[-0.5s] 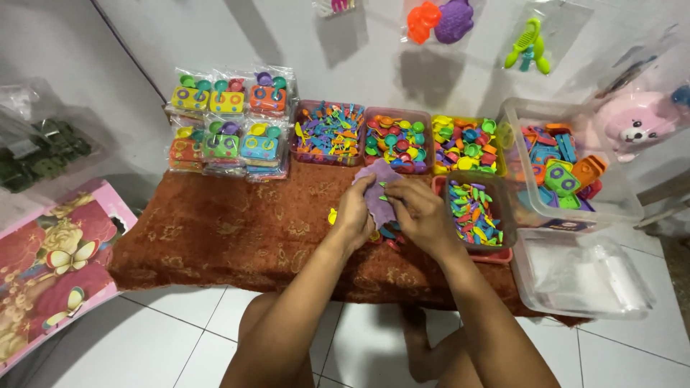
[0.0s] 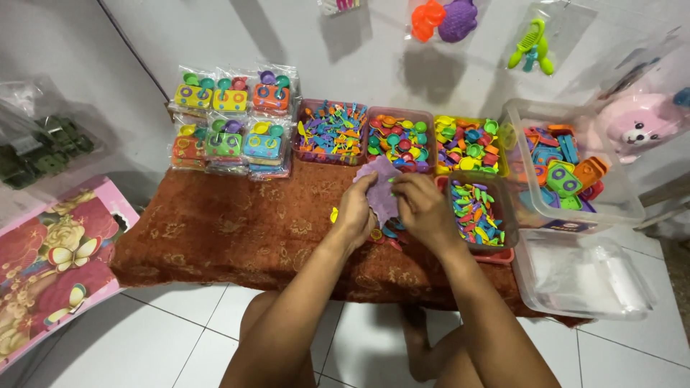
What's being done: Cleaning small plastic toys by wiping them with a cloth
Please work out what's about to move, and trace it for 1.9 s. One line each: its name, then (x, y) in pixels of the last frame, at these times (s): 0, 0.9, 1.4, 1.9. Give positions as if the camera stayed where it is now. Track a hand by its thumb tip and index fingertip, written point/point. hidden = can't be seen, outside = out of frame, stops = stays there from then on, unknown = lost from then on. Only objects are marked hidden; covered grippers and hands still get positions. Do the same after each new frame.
small green plastic toy: (391, 181) (389, 181) (390, 178) (414, 181)
right hand: (398, 194)/(390, 193) (396, 193)/(387, 192) (398, 191)/(388, 190) (419, 189)/(415, 181)

